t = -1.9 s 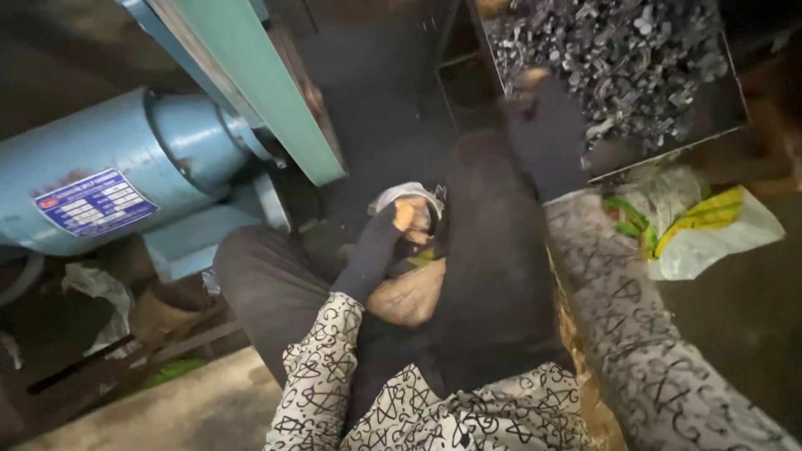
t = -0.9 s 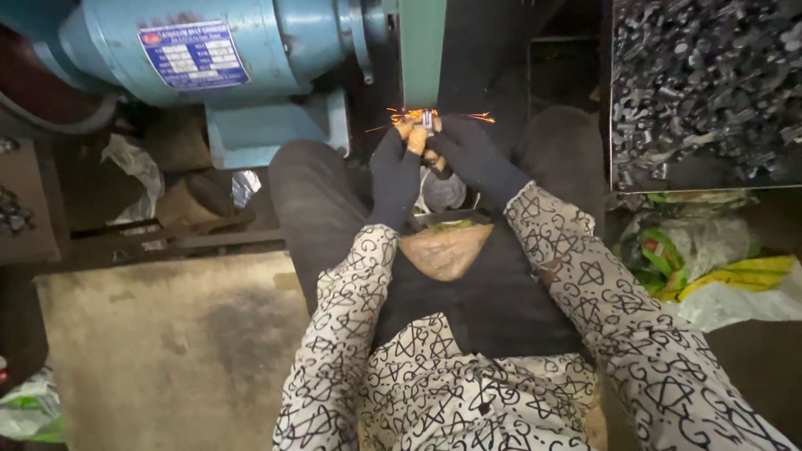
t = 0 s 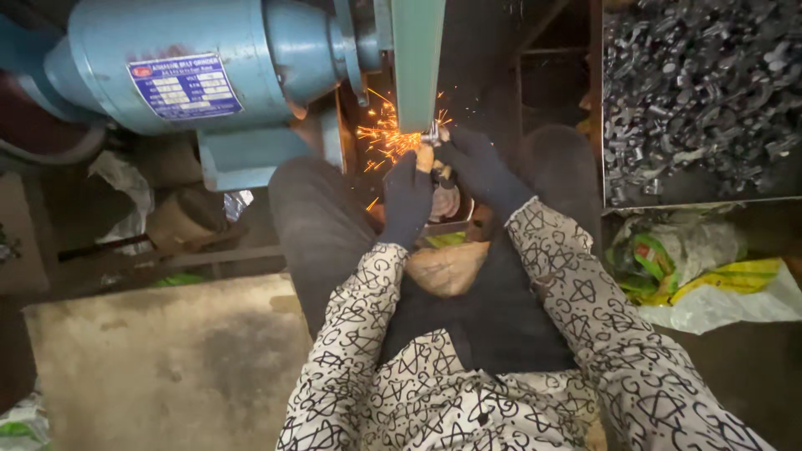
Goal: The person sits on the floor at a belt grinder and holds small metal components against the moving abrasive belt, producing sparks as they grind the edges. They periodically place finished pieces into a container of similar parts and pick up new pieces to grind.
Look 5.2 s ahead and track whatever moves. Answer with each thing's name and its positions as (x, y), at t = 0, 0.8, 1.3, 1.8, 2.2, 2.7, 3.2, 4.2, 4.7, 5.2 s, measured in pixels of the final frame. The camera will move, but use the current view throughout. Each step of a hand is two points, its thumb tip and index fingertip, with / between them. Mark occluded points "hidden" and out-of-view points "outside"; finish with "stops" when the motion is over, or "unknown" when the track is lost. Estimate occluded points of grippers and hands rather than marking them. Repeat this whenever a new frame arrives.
small metal clamp piece: (432, 134) (422, 156) (421, 139) (438, 149) (432, 172) (430, 143) hidden hidden hidden hidden
left hand: (426, 153)/(426, 164) (416, 161)/(424, 150) (413, 149)/(420, 145) (428, 161)/(428, 147) (420, 168)/(416, 150) (420, 157)/(413, 150) (450, 184)/(437, 168) (415, 156)/(422, 149) (420, 152)/(417, 145) (431, 152)/(429, 160)
right hand: (434, 147)/(425, 147) (431, 173)/(423, 167) (437, 142)/(438, 139) (453, 150)/(447, 138) (441, 185)/(435, 158) (435, 148)/(431, 150) (547, 114)/(563, 90) (428, 165)/(416, 159) (432, 158)/(428, 158) (440, 148)/(434, 147)

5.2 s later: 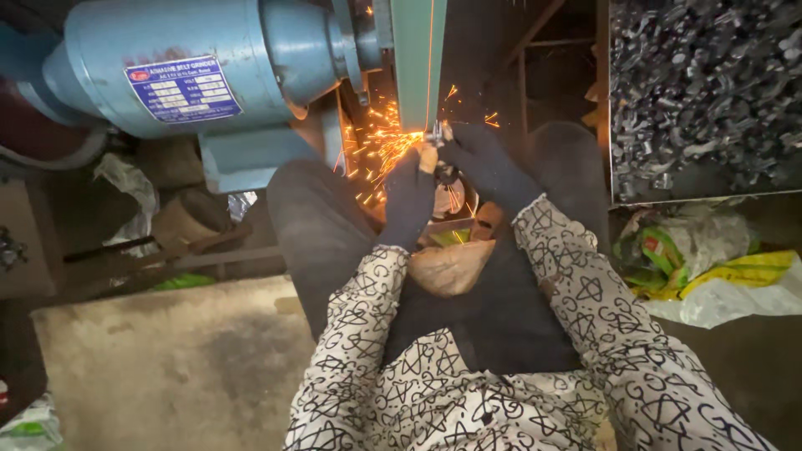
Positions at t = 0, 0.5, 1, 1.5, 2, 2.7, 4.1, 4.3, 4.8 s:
small metal clamp piece: (435, 134) (432, 153) (388, 163) hidden hidden hidden hidden hidden hidden
small metal clamp piece: hidden hidden hidden hidden hidden (427, 171) (442, 136) (435, 147) (422, 133)
left hand: (430, 153)/(428, 161) (422, 162)/(432, 153) (362, 172)/(375, 172) (50, 233)/(37, 236) (490, 225)/(492, 206) (416, 161)/(422, 147) (431, 154)/(435, 146) (429, 158)/(431, 146) (416, 145)/(420, 142)
right hand: (439, 148)/(433, 147) (441, 166)/(434, 169) (464, 183)/(454, 173) (616, 187)/(613, 178) (631, 82)/(645, 81) (428, 180)/(426, 189) (447, 149)/(443, 141) (444, 156)/(441, 152) (441, 140)/(440, 133)

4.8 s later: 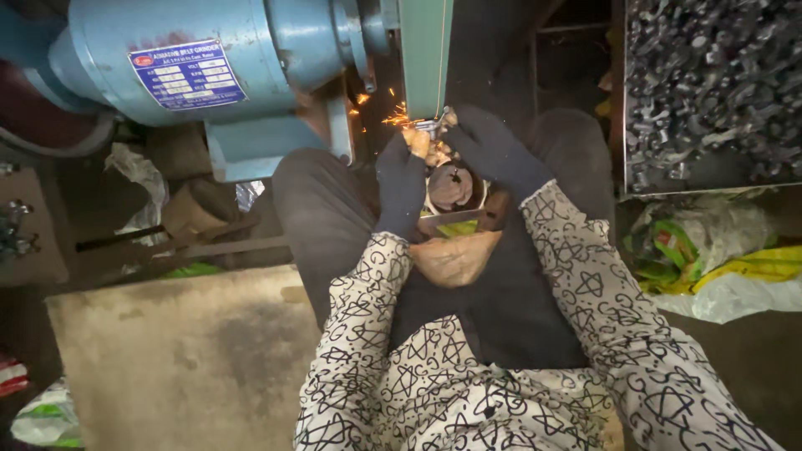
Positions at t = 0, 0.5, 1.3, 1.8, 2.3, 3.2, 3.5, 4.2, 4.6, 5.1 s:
small metal clamp piece: (427, 124) (446, 131) (433, 140) (447, 119) hidden hidden hidden hidden hidden hidden
small metal clamp piece: hidden hidden hidden hidden hidden (428, 162) (428, 127) (441, 122) (434, 138) (431, 127)
left hand: (422, 137)/(426, 134) (435, 142)/(432, 129) (422, 147)/(416, 133) (429, 138)/(430, 129) (440, 193)/(518, 211) (418, 149)/(423, 139) (419, 141)/(424, 136) (436, 140)/(440, 150) (432, 146)/(437, 135) (423, 137)/(428, 136)
right hand: (447, 132)/(446, 125) (462, 138)/(457, 120) (445, 146)/(439, 149) (452, 128)/(446, 133) (687, 83)/(723, 66) (427, 172)/(421, 179) (435, 144)/(427, 147) (446, 135)/(434, 129) (445, 151)/(441, 144) (444, 129)/(447, 133)

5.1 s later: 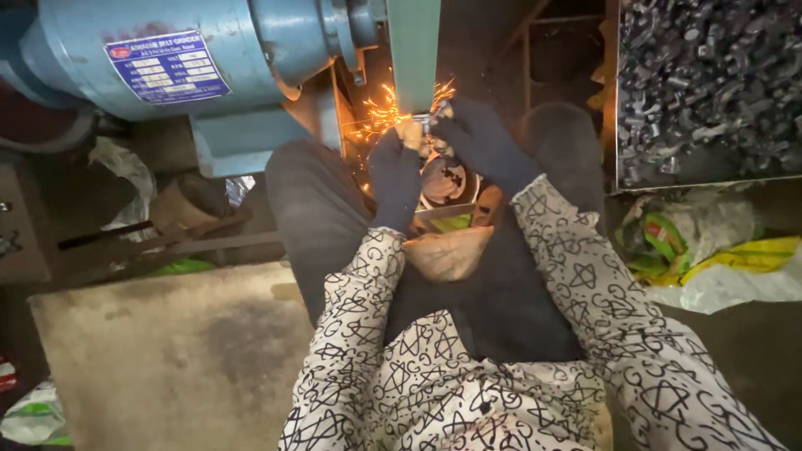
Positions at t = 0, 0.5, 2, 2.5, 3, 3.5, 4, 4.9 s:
small metal clamp piece: hidden hidden hidden hidden (420, 122) (422, 125) (434, 114) (422, 131)
left hand: (416, 131)/(421, 130) (425, 147)/(426, 132) (461, 188)/(453, 175) (419, 143)/(425, 131) (415, 140)/(420, 129) (414, 139)/(418, 128) (427, 138)/(430, 135) (416, 141)/(421, 131)
right hand: (437, 123)/(440, 127) (447, 146)/(444, 129) (720, 37)/(729, 18) (458, 141)/(457, 136) (429, 142)/(417, 138) (429, 145)/(429, 150) (444, 132)/(432, 125) (439, 139)/(436, 142)

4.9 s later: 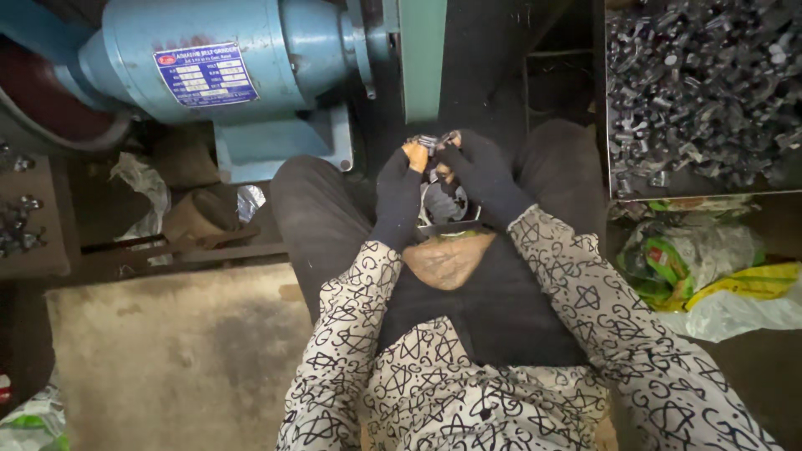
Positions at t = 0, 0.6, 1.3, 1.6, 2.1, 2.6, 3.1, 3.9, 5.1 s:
small metal clamp piece: hidden hidden hidden hidden hidden hidden (431, 166) (426, 137) (432, 143)
left hand: (422, 151)/(426, 143) (431, 144)/(433, 144) (417, 147)/(412, 137) (420, 148)/(423, 142) (460, 200)/(455, 190) (470, 171)/(471, 165) (418, 154)/(429, 151) (418, 140)/(418, 140) (424, 150)/(436, 147)
right hand: (443, 149)/(440, 153) (448, 135)/(447, 136) (437, 148)/(430, 149) (441, 148)/(432, 142) (641, 67)/(666, 55) (585, 115)/(592, 101) (433, 177)/(428, 178) (430, 150)/(430, 155) (443, 151)/(439, 153)

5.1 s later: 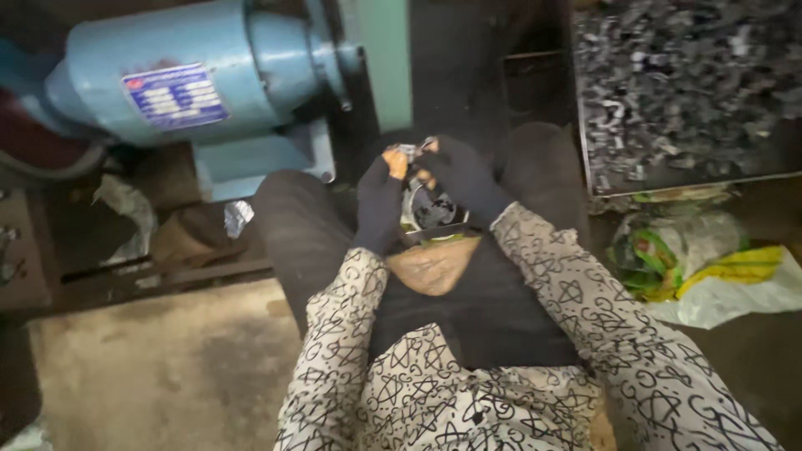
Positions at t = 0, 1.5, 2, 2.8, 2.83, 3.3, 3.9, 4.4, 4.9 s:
small metal clamp piece: (411, 150) (414, 156) (413, 154) (418, 137) (417, 133) hidden hidden hidden hidden
small metal clamp piece: hidden hidden hidden hidden hidden hidden hidden (412, 179) (404, 144)
left hand: (403, 158)/(415, 154) (403, 163)/(399, 154) (404, 163)/(406, 155) (404, 152)/(405, 148) (404, 151)/(406, 148) (445, 208)/(438, 196) (417, 155)/(431, 144) (402, 166)/(410, 155) (397, 155)/(401, 148)
right hand: (422, 158)/(419, 160) (421, 161)/(417, 166) (422, 162)/(417, 163) (425, 142)/(417, 139) (425, 142)/(418, 139) (596, 59)/(625, 41) (434, 157)/(435, 141) (404, 200)/(405, 209) (410, 158)/(401, 160)

